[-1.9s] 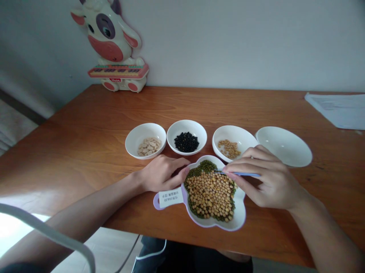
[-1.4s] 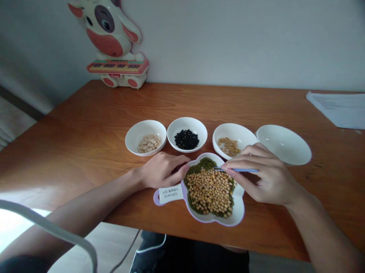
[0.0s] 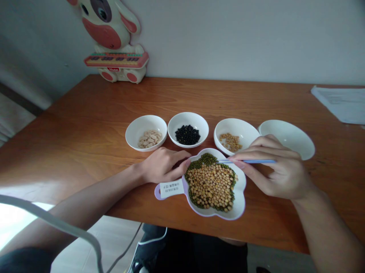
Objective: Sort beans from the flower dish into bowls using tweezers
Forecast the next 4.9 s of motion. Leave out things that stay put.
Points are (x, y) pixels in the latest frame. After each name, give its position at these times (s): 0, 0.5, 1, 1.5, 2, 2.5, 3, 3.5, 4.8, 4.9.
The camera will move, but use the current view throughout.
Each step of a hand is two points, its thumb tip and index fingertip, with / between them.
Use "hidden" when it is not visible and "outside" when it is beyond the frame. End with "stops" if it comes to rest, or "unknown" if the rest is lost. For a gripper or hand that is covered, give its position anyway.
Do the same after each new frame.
blue tweezers: (246, 161) (238, 164) (237, 163) (237, 164) (238, 163) (277, 140) (232, 167) stops
right hand: (235, 162)/(231, 161) (230, 164)/(227, 164) (230, 164)/(227, 163) (229, 165)/(226, 164) (231, 164)/(226, 163) (259, 144)/(253, 132) (224, 168)/(219, 168) stops

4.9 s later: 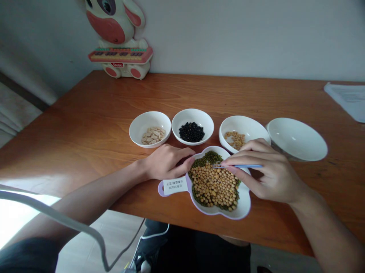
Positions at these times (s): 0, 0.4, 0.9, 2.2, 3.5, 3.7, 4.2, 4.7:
blue tweezers: (238, 166) (238, 166) (284, 142) (236, 166) (234, 166) (236, 166) (282, 138) (234, 166)
right hand: (229, 167)/(225, 166) (228, 166)/(224, 166) (261, 143)/(257, 134) (228, 166)/(221, 167) (224, 165)/(220, 166) (227, 164)/(222, 165) (264, 140)/(261, 132) (223, 164)/(221, 165)

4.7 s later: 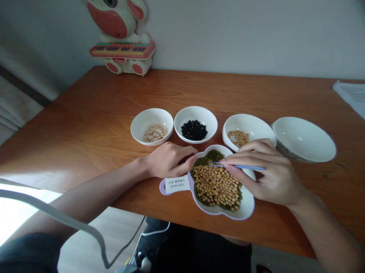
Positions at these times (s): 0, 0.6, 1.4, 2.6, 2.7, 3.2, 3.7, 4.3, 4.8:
blue tweezers: (238, 166) (237, 164) (292, 141) (238, 167) (237, 167) (238, 167) (240, 166) (240, 166) (296, 137)
right hand: (227, 164)/(225, 165) (227, 163)/(222, 163) (269, 143)/(265, 131) (229, 166)/(223, 165) (229, 166)/(223, 165) (228, 166)/(223, 164) (231, 166)/(225, 163) (231, 166)/(225, 163) (274, 142)/(271, 126)

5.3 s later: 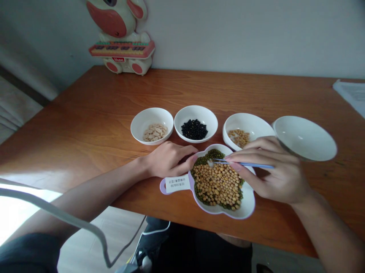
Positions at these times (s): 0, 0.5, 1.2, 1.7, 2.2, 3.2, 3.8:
blue tweezers: (243, 164) (239, 163) (240, 163) (239, 163) (284, 150) (248, 164) (255, 160)
right hand: (233, 162)/(228, 161) (230, 163)/(225, 162) (231, 162)/(226, 162) (229, 162)/(225, 162) (258, 149)/(253, 143) (240, 161)/(235, 160) (243, 157)/(239, 156)

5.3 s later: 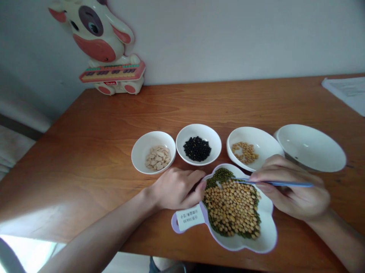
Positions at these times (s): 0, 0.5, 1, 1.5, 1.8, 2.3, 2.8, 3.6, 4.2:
blue tweezers: (272, 183) (270, 183) (280, 177) (260, 180) (260, 189) (248, 192) (246, 193) (256, 186) (264, 181)
right hand: (255, 175)/(250, 180) (255, 179)/(249, 178) (258, 175)/(255, 174) (247, 177)/(242, 177) (247, 186)/(238, 183) (238, 191)/(231, 187) (234, 191)/(228, 189) unknown

